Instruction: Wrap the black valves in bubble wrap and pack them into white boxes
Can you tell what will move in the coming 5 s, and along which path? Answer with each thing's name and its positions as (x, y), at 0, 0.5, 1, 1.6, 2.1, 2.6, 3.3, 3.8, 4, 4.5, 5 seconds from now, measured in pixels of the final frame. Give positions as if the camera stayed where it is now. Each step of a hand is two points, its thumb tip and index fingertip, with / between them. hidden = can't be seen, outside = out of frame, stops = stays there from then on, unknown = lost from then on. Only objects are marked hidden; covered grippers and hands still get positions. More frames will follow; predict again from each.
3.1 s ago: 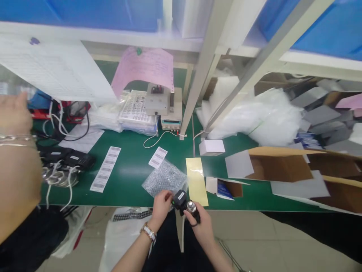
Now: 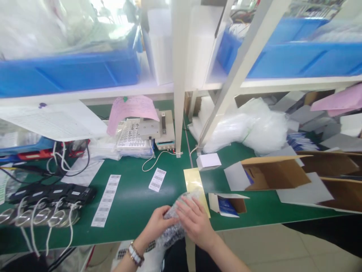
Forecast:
bubble wrap bag: (176, 219) (229, 238) (278, 246) (267, 234) (242, 211) (234, 209) (233, 204) (233, 207) (235, 208) (243, 207) (231, 203)
small white box: (228, 205) (228, 205) (229, 193) (235, 200) (235, 200) (235, 204) (234, 205) (237, 210) (239, 210) (239, 207) (230, 204)
left hand: (178, 220)/(174, 218) (228, 221)/(217, 223) (229, 211)/(234, 192) (232, 194)/(231, 179) (228, 192)/(226, 195) (231, 194)/(230, 197) (235, 220)/(239, 209) (234, 221)/(236, 211) (232, 222)/(235, 214) (235, 211)/(241, 205) (231, 226)/(238, 213)
right hand: (183, 216)/(175, 206) (226, 263)/(210, 219) (280, 251)/(277, 234) (271, 241)/(269, 221) (248, 215)/(242, 206) (240, 211)/(237, 202) (254, 212)/(248, 208) (262, 210)/(255, 201) (266, 217)/(261, 207) (252, 220)/(242, 212) (249, 216)/(241, 203)

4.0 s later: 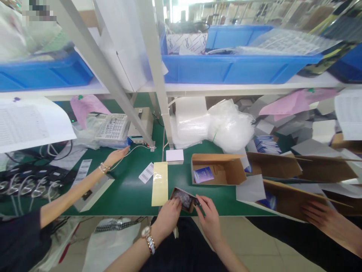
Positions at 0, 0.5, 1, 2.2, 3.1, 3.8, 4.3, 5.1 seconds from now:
small white box: (184, 200) (185, 197) (182, 195) (187, 199) (186, 198) (185, 200) (183, 201) (175, 192)
left hand: (176, 209)/(182, 204) (178, 200)/(186, 196) (175, 213)/(186, 203) (175, 204)/(185, 200) (182, 204)/(189, 189) (182, 207)/(186, 189) (180, 201)/(183, 189) (147, 177)/(143, 171)
right hand: (197, 206)/(194, 197) (189, 208)/(182, 201) (189, 205)/(186, 194) (199, 203)/(198, 195) (186, 206)/(186, 189) (187, 206)/(184, 192) (187, 205)/(185, 191) (180, 204)/(180, 191)

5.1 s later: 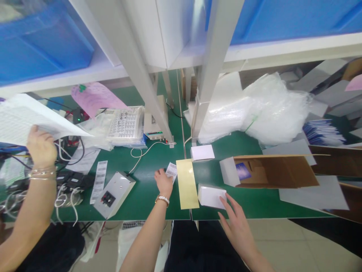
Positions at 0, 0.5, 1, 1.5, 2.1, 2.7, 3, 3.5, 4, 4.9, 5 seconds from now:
short barcode label strip: (171, 172) (174, 192) (188, 262) outside outside (176, 249) (169, 213) (166, 182) stops
barcode sticker: hidden (171, 180) (189, 234) (196, 254) (184, 240) (176, 230) (179, 196) (179, 180) (182, 167) (201, 150) (201, 150)
barcode sticker: hidden (176, 189) (193, 240) (197, 251) (183, 228) (175, 214) (172, 209) hidden hidden (167, 184) (167, 184)
left hand: (171, 177)/(165, 171) (179, 194)/(179, 189) outside/(186, 259) outside (182, 271)/(178, 269) (173, 243)/(171, 246) (158, 209)/(157, 213) (165, 181)/(163, 187) (175, 171)/(174, 176) (196, 151)/(195, 155) (196, 151)/(196, 155)
right hand: (221, 212)/(220, 197) (207, 208)/(206, 198) (201, 239)/(206, 251) (209, 254)/(217, 267) (182, 270)/(176, 270) (177, 230)/(179, 233) (183, 195)/(184, 198) (178, 182)/(177, 187) (189, 169)/(190, 171) (209, 149)/(207, 154) (209, 149)/(207, 154)

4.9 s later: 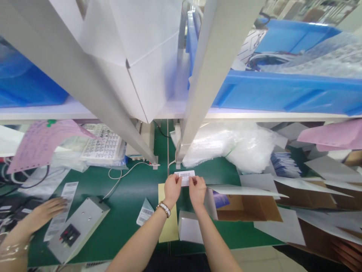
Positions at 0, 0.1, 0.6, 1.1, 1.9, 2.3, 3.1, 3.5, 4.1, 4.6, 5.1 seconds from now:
short barcode label strip: (145, 213) (145, 213) (145, 213) (145, 213) (145, 213) (147, 219) (139, 251) (137, 254) (140, 251) (146, 235) (151, 220)
barcode sticker: (147, 213) (147, 213) (147, 213) (147, 213) (147, 213) (146, 221) (142, 241) (138, 245) (141, 243) (153, 218) (163, 232)
left hand: (180, 178)/(179, 183) (180, 178)/(179, 183) (180, 178)/(180, 182) (180, 179)/(179, 182) (167, 189)/(166, 191) (148, 216)/(144, 219) (130, 248)/(129, 252) (123, 255)/(122, 263) (124, 253)/(121, 262) (132, 236)/(133, 244) (151, 235)/(149, 237)
right hand: (192, 177)/(191, 182) (192, 177)/(190, 181) (192, 176)/(190, 181) (191, 176)/(190, 181) (195, 183)/(194, 180) (180, 230)/(178, 223) (133, 253)/(139, 250) (132, 249)/(137, 241) (135, 243)/(140, 241) (149, 224)/(153, 223) (159, 234)/(162, 231)

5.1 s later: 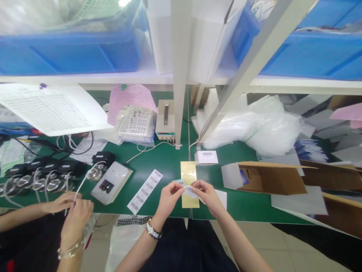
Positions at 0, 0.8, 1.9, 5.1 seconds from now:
barcode sticker: (191, 192) (216, 198) (215, 195) hidden
left hand: (184, 188)/(182, 191) (213, 195)/(210, 199) (211, 191)/(210, 194) unknown
right hand: (191, 188)/(193, 188) (225, 200)/(224, 204) (224, 195)/(224, 201) unknown

